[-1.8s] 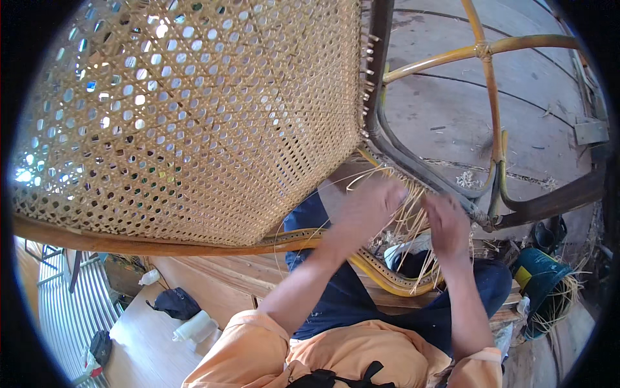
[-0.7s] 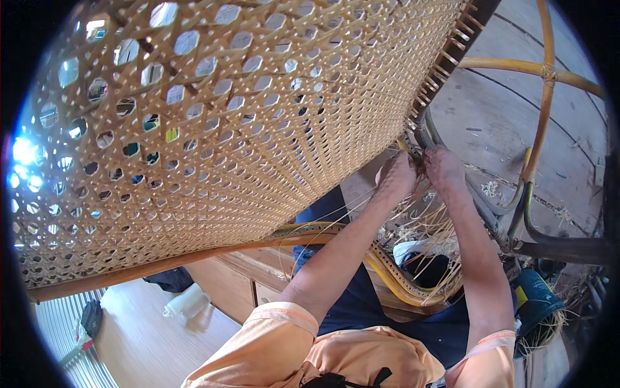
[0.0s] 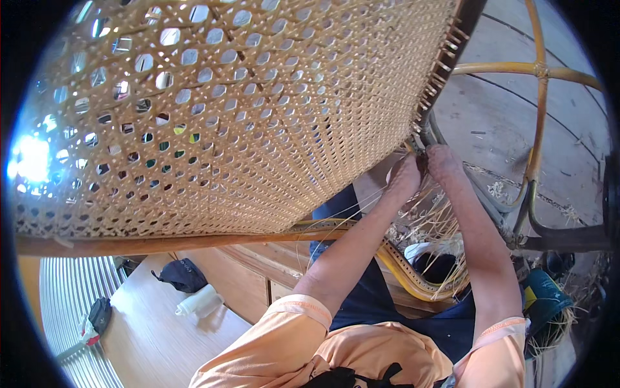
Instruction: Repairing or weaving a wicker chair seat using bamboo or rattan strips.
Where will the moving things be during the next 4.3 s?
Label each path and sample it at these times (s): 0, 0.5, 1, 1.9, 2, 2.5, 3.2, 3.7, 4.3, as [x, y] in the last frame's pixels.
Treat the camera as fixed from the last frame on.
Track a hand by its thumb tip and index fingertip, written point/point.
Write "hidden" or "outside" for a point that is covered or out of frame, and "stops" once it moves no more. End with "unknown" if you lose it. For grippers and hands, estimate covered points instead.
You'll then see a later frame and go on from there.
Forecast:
black-handled scissors: hidden hidden hidden [428, 375] [428, 375] [434, 382] outside [445, 383] [466, 346]
thin rattan strand: [362, 204] [363, 205] [351, 213] [388, 156] [388, 157] [392, 181] [379, 200] stops
left hand: [415, 162]/[412, 158] [415, 162]/[412, 157] [414, 164]/[413, 159] [390, 153]/[383, 156] [391, 154]/[386, 159] [381, 189]/[378, 188] [362, 215]/[363, 213] [365, 220]/[364, 219] [360, 222]/[359, 220]
right hand: [430, 158]/[429, 159] [433, 155]/[432, 156] [428, 160]/[427, 161] [471, 364]/[472, 360] [462, 367]/[462, 364] [425, 356]/[430, 353] outside/[473, 383] [462, 381]/[452, 369] [460, 348]/[457, 349]

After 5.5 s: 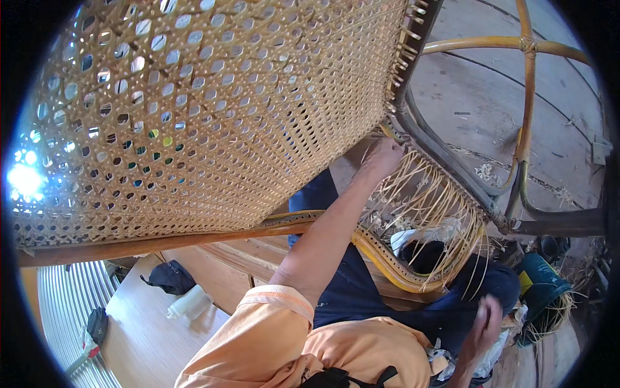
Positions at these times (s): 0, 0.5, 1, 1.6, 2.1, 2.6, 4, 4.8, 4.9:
thin rattan strand: [401, 145] [385, 143] [390, 135] [359, 282] [456, 335] [435, 331] [422, 331] [391, 350] [393, 345]
left hand: [400, 150]/[396, 153] [387, 145]/[388, 147] [401, 150]/[396, 151] [425, 230]/[424, 232] [451, 347]/[454, 339] [432, 346]/[434, 337] [412, 333]/[409, 327] [412, 327]/[417, 324] [413, 330]/[418, 325]
right hand: [484, 309]/[488, 301] [398, 133]/[400, 131] [460, 97]/[460, 96] [466, 346]/[469, 339] [443, 342]/[446, 335] [430, 334]/[434, 327] [436, 331]/[430, 326] [428, 338]/[428, 329] [428, 332]/[429, 324]

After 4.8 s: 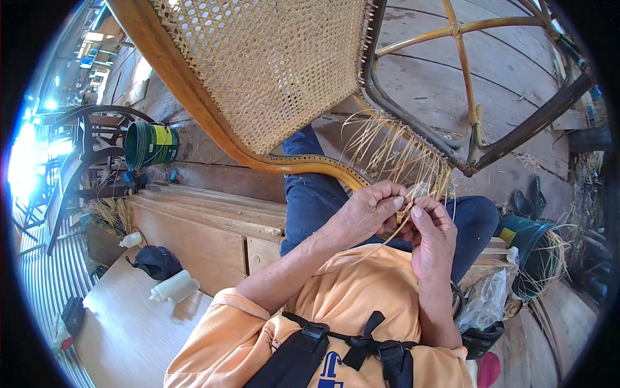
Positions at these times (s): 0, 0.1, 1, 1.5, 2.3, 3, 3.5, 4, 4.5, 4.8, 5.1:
thin rattan strand: [392, 236] [392, 231] [407, 204] [415, 208] [398, 227] [414, 217] [319, 246] [429, 219] [404, 192] [361, 239] [366, 237]
left hand: [403, 199]/[407, 203] [405, 202]/[408, 204] [397, 211]/[398, 207] [398, 215]/[402, 211] [401, 215]/[405, 215] [405, 221]/[407, 220] [415, 218]/[414, 214] [427, 219]/[425, 216] [399, 198]/[396, 198] [401, 197]/[401, 197] [408, 196]/[406, 197]
right hand: [420, 206]/[417, 203] [419, 204]/[418, 201] [417, 201]/[433, 189] [447, 206]/[445, 202] [433, 208]/[424, 212] [438, 206]/[433, 202] [437, 211]/[435, 208] [444, 216]/[447, 216] [518, 246]/[513, 246] [511, 268]/[512, 268] [514, 266]/[513, 272]

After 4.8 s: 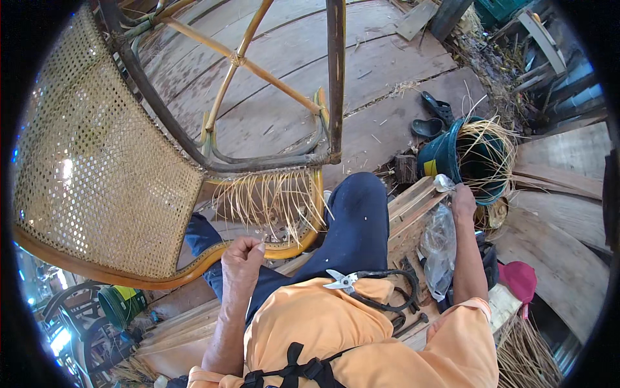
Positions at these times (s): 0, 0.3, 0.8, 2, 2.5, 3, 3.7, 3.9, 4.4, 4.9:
thin rattan strand: [250, 299] [253, 295] [267, 280] [275, 201] [276, 198] [272, 204] [179, 203] [161, 203] [222, 206] [228, 218]
thin glue applicator stick: [452, 188] [452, 189] hidden [301, 195] [308, 190] [293, 200] [453, 188] hidden hidden hidden
left hand: [260, 246]/[260, 246] [265, 240]/[266, 241] [283, 217]/[285, 219] [274, 205]/[280, 208] [272, 207]/[277, 203] [269, 210]/[272, 209] [127, 201]/[124, 193] [200, 175]/[200, 173] [222, 179]/[224, 176] [222, 184]/[225, 181]
right hand: [454, 191]/[456, 190] [456, 187]/[461, 192] [461, 190]/[462, 187] [321, 201]/[320, 197] [327, 198]/[326, 197] [311, 203]/[310, 203] [464, 196]/[464, 186] [467, 190]/[476, 177] [446, 214]/[450, 203] [438, 217]/[440, 208]

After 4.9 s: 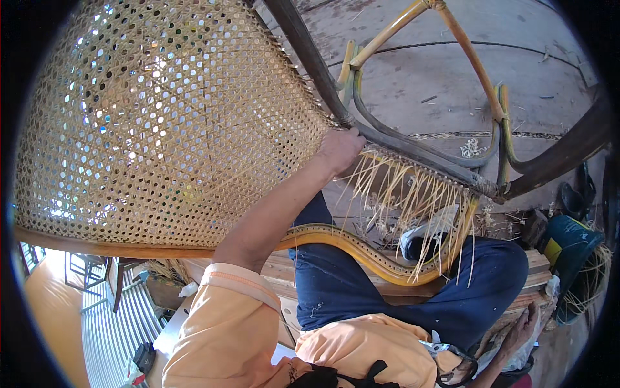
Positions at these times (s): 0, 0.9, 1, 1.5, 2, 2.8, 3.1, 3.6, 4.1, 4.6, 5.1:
thin rattan strand: [347, 192] [346, 206] [346, 205] [347, 203] [346, 202] [344, 200] [345, 204] [334, 204] [297, 225] [297, 231] [291, 237]
left hand: [355, 147]/[359, 143] [359, 146]/[357, 145] [361, 145]/[358, 144] [358, 144]/[355, 144] [362, 142]/[360, 141] [357, 144]/[355, 142] [362, 145]/[359, 143] [360, 142]/[361, 142] [364, 143]/[365, 143] [367, 144]/[367, 143] [371, 151]/[371, 150]
right hand: [528, 312]/[534, 303] [525, 308]/[529, 299] [525, 309]/[529, 300] [525, 310]/[528, 301] [525, 311]/[528, 302] [521, 311]/[524, 303] [523, 312]/[526, 303] [523, 280]/[529, 260] [382, 163]/[373, 149] [379, 165]/[373, 147] [384, 172]/[379, 153]

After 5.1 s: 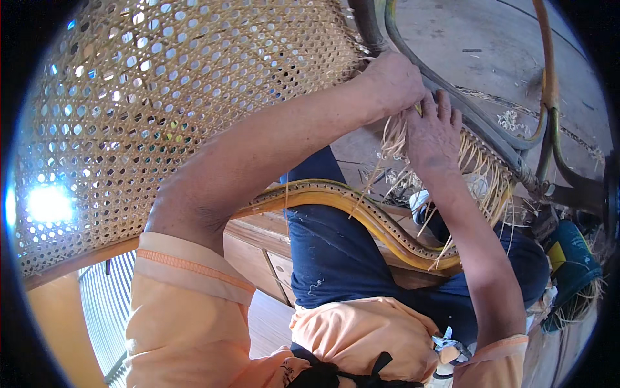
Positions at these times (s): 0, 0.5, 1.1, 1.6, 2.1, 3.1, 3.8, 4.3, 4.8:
thin rattan strand: [287, 194] [345, 163] [324, 87] [312, 140] [370, 128] [326, 178] [324, 185] [321, 179] [374, 132]
left hand: [404, 93]/[402, 91] [384, 88]/[387, 79] [337, 60]/[334, 65] [362, 67]/[367, 73] [394, 92]/[396, 98] [398, 96]/[394, 95] [403, 97]/[401, 98] [398, 97]/[397, 101] [390, 96]/[392, 99]
right hand: [417, 124]/[414, 97] [534, 286]/[545, 274] [463, 327]/[467, 325] [456, 323]/[463, 324] [444, 340]/[451, 337] [478, 120]/[479, 110] [419, 83]/[417, 76] [415, 84]/[410, 80] [406, 84]/[405, 79]

